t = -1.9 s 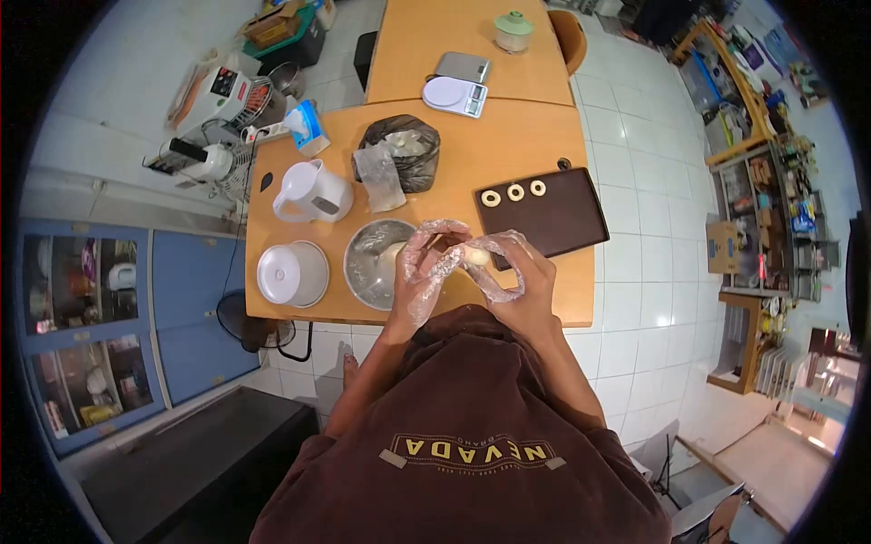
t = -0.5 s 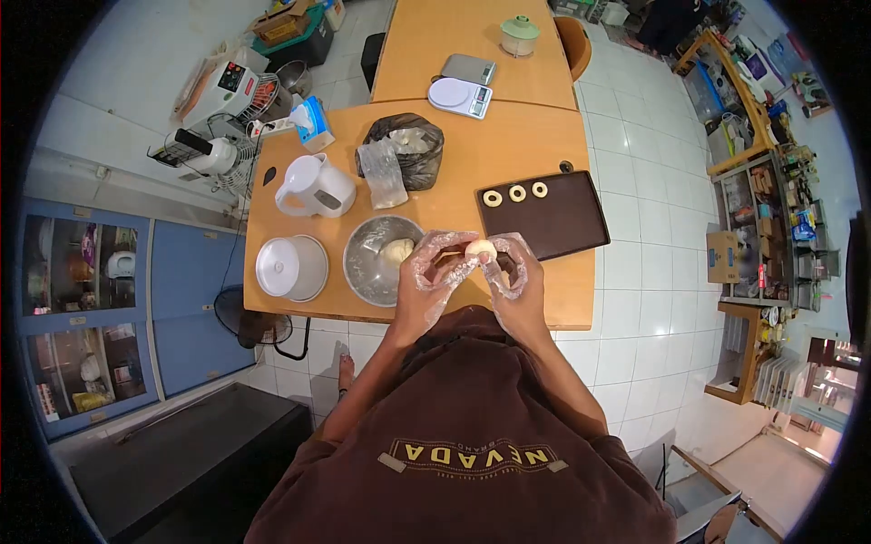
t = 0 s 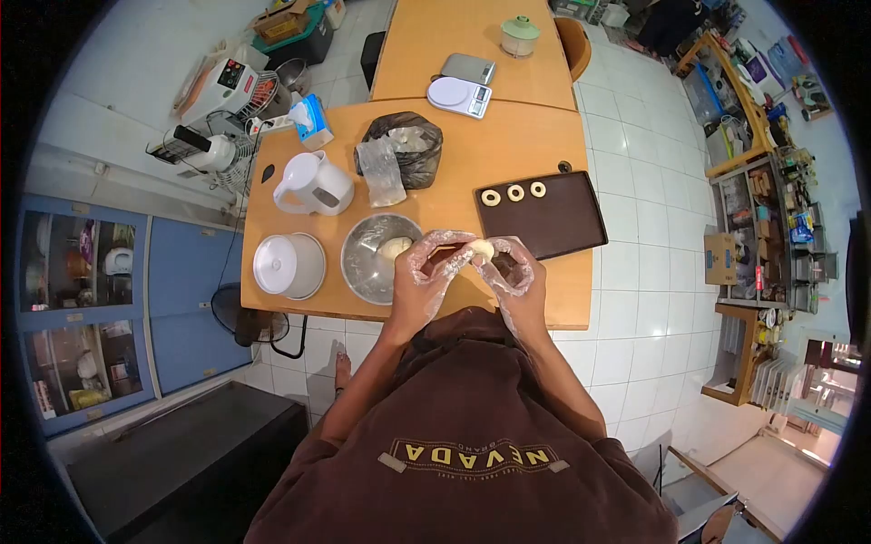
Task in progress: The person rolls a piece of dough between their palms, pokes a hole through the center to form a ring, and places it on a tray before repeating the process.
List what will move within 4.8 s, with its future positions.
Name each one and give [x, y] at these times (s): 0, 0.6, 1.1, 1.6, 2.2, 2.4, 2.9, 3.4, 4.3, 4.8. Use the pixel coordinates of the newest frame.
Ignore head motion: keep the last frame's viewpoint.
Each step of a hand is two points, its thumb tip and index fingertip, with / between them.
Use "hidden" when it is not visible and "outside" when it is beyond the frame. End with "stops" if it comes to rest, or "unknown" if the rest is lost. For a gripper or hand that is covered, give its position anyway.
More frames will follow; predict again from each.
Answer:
left hand: [468, 255]/[469, 239] [470, 265]/[468, 240] [467, 267]/[471, 234] [464, 255]/[466, 219] [468, 245]/[460, 208] [466, 245]/[456, 207] [465, 245]/[456, 209] [470, 249]/[464, 219] [467, 257]/[467, 242] [470, 253]/[469, 237]
right hand: [476, 260]/[480, 250] [477, 267]/[478, 257] [480, 262]/[482, 254] [476, 258]/[474, 251] [479, 244]/[479, 236] [479, 246]/[477, 240] [485, 244]/[484, 236] [474, 249]/[481, 229] [484, 251]/[493, 230] [482, 252]/[493, 228]

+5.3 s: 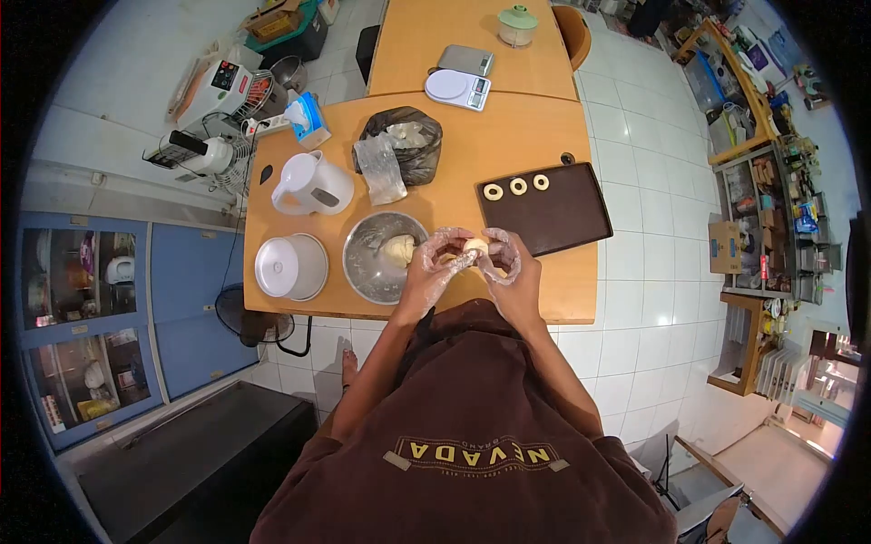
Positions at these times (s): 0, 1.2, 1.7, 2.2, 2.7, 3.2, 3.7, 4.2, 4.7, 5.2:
left hand: [472, 257]/[471, 238] [453, 246]/[456, 220] [465, 250]/[459, 221] [458, 250]/[465, 243] [457, 244]/[466, 231] [459, 248]/[464, 241] [459, 246]/[460, 241] [467, 255]/[467, 241] [468, 254]/[471, 243] [460, 249]/[462, 240]

